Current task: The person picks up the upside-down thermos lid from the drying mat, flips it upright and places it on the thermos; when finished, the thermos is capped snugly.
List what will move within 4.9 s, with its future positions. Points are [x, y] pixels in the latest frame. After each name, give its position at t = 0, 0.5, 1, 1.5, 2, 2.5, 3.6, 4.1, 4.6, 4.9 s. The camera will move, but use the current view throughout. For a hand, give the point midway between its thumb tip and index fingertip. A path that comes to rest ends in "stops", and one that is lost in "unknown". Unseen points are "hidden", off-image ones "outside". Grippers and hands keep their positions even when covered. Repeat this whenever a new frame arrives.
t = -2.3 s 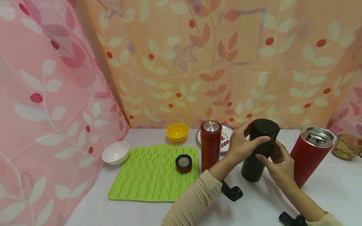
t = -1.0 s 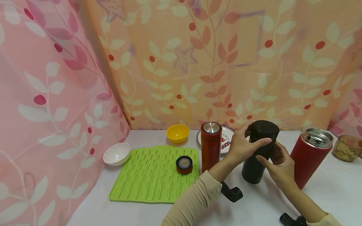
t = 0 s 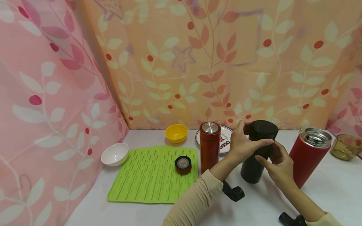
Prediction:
wide red thermos lid with steel top: [183, 165] [183, 165] [183, 165] [183, 165] [183, 165] [183, 165] [188, 147] [221, 160] [222, 159] [222, 158]
left hand: [264, 130] [264, 130] [265, 130] [256, 131] [198, 148] [182, 161] [188, 148] [218, 162] [214, 152] [216, 157]
right hand: [264, 148] [264, 148] [264, 147] [264, 148] [265, 147] [264, 147] [265, 152] [232, 157] [232, 159] [234, 154]

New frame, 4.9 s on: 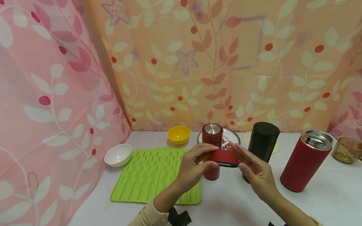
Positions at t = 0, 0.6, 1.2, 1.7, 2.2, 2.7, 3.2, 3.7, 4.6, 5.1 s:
wide red thermos lid with steel top: [225, 158] [229, 161] [221, 153] [238, 147] [287, 132] [328, 134] [321, 133] [319, 135] stops
left hand: [218, 157] [223, 158] [218, 151] [234, 145] [284, 128] [328, 132] [325, 131] [324, 134] [320, 134] [323, 135]
right hand: [236, 155] [236, 160] [274, 150] [328, 144] [315, 155] stops

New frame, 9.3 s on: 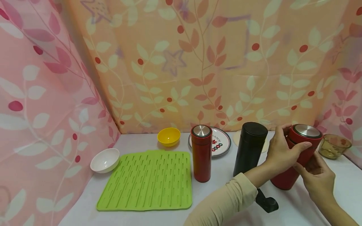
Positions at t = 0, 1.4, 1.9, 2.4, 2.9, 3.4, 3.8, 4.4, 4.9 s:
left hand: [302, 134] [305, 133] [307, 135] [303, 135] [306, 134] [307, 133] [305, 133] [311, 134] [308, 134]

